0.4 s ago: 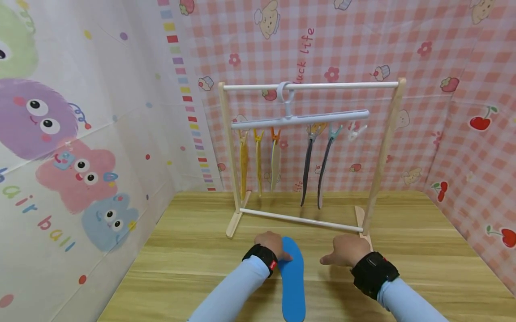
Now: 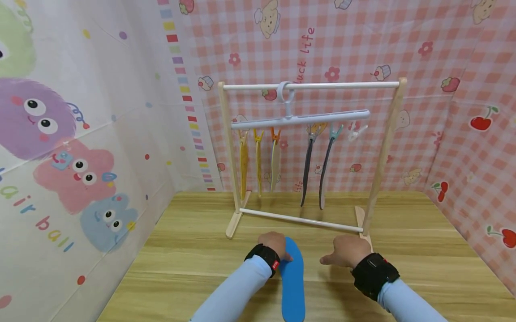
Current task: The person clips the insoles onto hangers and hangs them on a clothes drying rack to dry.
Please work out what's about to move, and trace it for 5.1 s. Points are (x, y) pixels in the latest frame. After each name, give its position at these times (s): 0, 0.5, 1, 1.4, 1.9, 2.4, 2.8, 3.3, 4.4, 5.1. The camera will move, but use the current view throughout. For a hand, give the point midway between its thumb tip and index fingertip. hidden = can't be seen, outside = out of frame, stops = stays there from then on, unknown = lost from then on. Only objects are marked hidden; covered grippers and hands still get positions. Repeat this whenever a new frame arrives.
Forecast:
blue insole: (293, 278) (289, 278) (286, 277) (286, 277) (286, 275) (288, 275) (289, 273) (291, 263) (301, 242) (310, 226)
left hand: (283, 251) (284, 248) (286, 245) (286, 245) (287, 245) (288, 247) (291, 243) (293, 233) (303, 216) (310, 206)
right hand: (324, 255) (326, 256) (326, 257) (326, 256) (327, 256) (327, 255) (328, 255) (328, 255) (337, 242) (343, 226)

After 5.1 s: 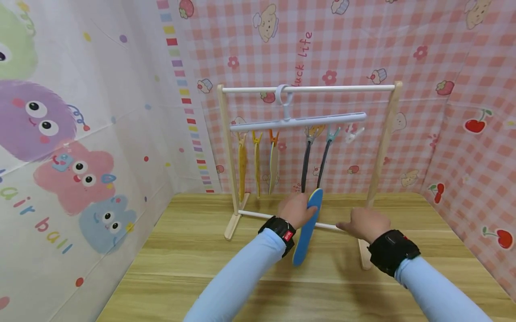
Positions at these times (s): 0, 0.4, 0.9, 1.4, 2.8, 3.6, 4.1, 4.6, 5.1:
blue insole: (308, 227) (313, 219) (318, 211) (323, 200) (340, 164) (342, 159) (345, 155) (345, 179) (345, 182)
left hand: (308, 207) (311, 201) (317, 192) (321, 183) (333, 168) (333, 167) (338, 161) (347, 168) (345, 172)
right hand: (341, 227) (344, 214) (348, 186) (347, 164) (346, 137) (347, 138) (348, 139) (348, 142) (349, 144)

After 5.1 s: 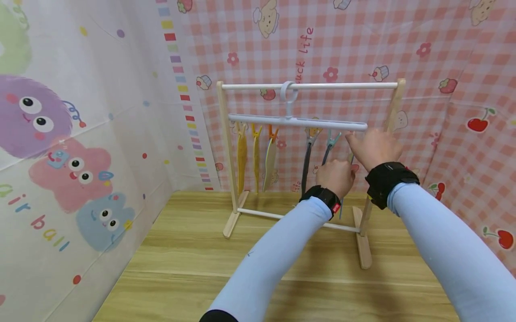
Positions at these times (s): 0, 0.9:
left hand: (346, 171) (330, 191)
right hand: (350, 143) (346, 163)

